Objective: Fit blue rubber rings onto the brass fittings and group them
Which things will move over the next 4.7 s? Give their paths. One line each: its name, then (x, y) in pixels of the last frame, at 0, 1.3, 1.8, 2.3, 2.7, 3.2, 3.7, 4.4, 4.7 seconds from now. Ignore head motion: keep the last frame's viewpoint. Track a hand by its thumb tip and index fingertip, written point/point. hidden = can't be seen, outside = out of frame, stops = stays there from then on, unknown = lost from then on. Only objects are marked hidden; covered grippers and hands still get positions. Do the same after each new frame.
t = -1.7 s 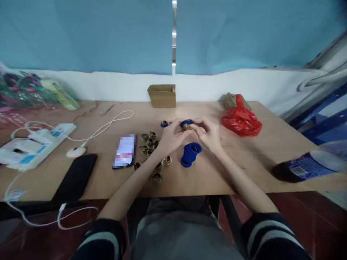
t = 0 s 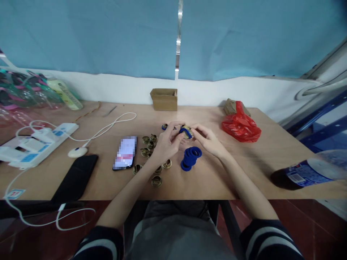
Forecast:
brass fitting: (187, 131) (199, 124) (197, 135) (195, 137) (195, 137) (196, 128) (184, 141) (174, 169) (175, 183)
blue rubber ring: (185, 133) (178, 136) (193, 150) stops
left hand: (184, 133)/(185, 125) (182, 141)/(183, 132) (197, 155)/(200, 139) (195, 156)/(199, 145) (195, 156)/(198, 146) (186, 131)/(188, 126) (181, 144)/(187, 131) (173, 173)/(182, 163) (179, 194)/(185, 179)
right hand: (189, 130)/(187, 133) (201, 123)/(204, 129) (197, 135)/(200, 140) (195, 137)/(199, 141) (195, 137)/(199, 141) (199, 132)/(200, 134) (184, 149)/(189, 149) (175, 180)/(179, 183) (178, 190)/(184, 198)

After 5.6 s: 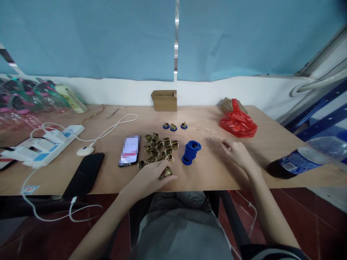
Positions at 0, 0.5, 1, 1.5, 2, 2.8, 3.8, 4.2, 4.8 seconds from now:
brass fitting: (166, 173) (140, 166) (138, 173) stops
brass fitting: (184, 124) (184, 124) (184, 124) (184, 124) (197, 114) (180, 179) (182, 175) (179, 176) (181, 180)
blue rubber ring: (184, 127) (184, 127) (184, 127) (184, 127) (196, 114) (179, 177) (184, 180) (180, 180) (182, 184)
left hand: (174, 176)/(170, 171) (141, 167)/(141, 164) (138, 175)/(143, 169) (160, 169)/(163, 165) (164, 168)/(166, 172) (181, 183)/(187, 174) (174, 182)/(182, 178) (173, 180)/(176, 178) (176, 187)/(178, 188)
right hand: (222, 144)/(220, 147) (216, 144)/(214, 140) (207, 140)/(205, 141) (189, 126)/(183, 124) (202, 115)/(199, 114) (185, 181)/(184, 175) (187, 182)/(183, 179) (183, 184)/(181, 175) (185, 184)/(185, 182)

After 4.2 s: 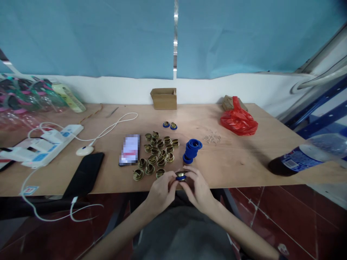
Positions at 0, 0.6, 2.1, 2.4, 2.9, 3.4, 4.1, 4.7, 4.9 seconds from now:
brass fitting: (181, 175) (182, 179) (190, 186) (190, 186) (190, 186) (190, 186) (186, 172) (180, 181) (183, 185)
blue rubber ring: (181, 178) (183, 183) (194, 139) stops
left hand: (174, 179)/(177, 177) (177, 186)/(180, 187) (190, 134)/(191, 136) (191, 135)/(194, 137) (191, 136)/(193, 138) (190, 136)/(191, 137) (176, 176)/(182, 165) (176, 175)/(182, 169) (182, 186)/(188, 175)
right hand: (184, 182)/(182, 174) (186, 182)/(187, 181) (194, 184)/(190, 189) (194, 184)/(190, 189) (194, 184)/(191, 189) (194, 184)/(190, 189) (193, 188)/(186, 176) (185, 183)/(186, 186) (184, 189)/(188, 191)

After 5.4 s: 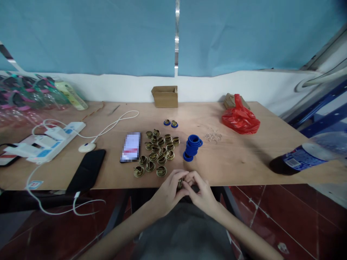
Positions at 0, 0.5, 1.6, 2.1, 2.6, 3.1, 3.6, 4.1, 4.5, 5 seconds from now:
brass fitting: (182, 184) (185, 184) (189, 186) (189, 189) (184, 184) stops
left hand: (185, 186)/(189, 174) (185, 187)/(191, 175) (185, 191)/(194, 179) (185, 193)/(196, 181) (184, 188)/(189, 179) (184, 190)/(191, 183) stops
right hand: (185, 181)/(186, 185) (190, 179)/(191, 181) (192, 181)/(189, 181) (190, 183)/(193, 195) (195, 182)/(197, 198) (191, 186)/(194, 203) (190, 185)/(194, 202) (190, 185)/(194, 202) (194, 180)/(196, 196) (197, 176)/(197, 192)

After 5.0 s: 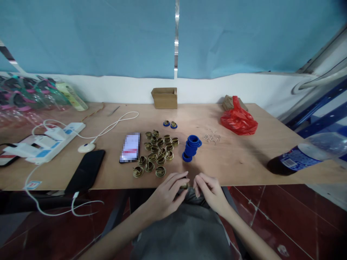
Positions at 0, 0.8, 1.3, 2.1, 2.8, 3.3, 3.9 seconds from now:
brass fitting: (184, 186) (178, 175) (171, 172) (167, 165) stops
brass fitting: (173, 123) (173, 123) (173, 123) (173, 123) (173, 123) (172, 124) (182, 105)
blue rubber ring: (173, 126) (173, 126) (173, 126) (173, 126) (173, 126) (171, 126) (182, 109)
left hand: (184, 189)/(189, 182) (179, 182)/(187, 176) (171, 176)/(178, 172) (175, 179)/(182, 176) (179, 182)/(185, 180) (178, 180)/(184, 180) (175, 178)/(182, 178)
right hand: (196, 176)/(196, 192) (195, 176)/(195, 193) (195, 175)/(194, 189) (211, 137)/(206, 134) (173, 123)/(176, 122) (171, 125)/(175, 124) (185, 106)/(186, 108)

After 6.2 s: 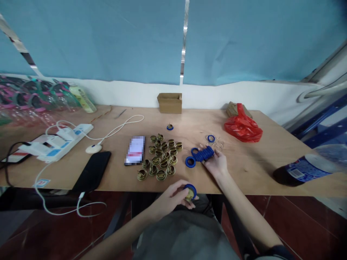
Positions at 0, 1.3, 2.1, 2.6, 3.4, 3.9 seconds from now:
brass fitting: (189, 194) (188, 193) (187, 185) stops
blue rubber ring: (190, 191) (189, 189) (186, 182) stops
left hand: (192, 188)/(193, 190) (191, 187)/(193, 188) (189, 186)/(189, 183) (187, 189)/(188, 184) (184, 189)/(187, 182) (184, 188)/(187, 181)
right hand: (213, 149)/(208, 144) (211, 150)/(207, 147) (194, 186)/(189, 175) (192, 189)/(190, 182) (193, 187)/(191, 182) (191, 186)/(190, 182)

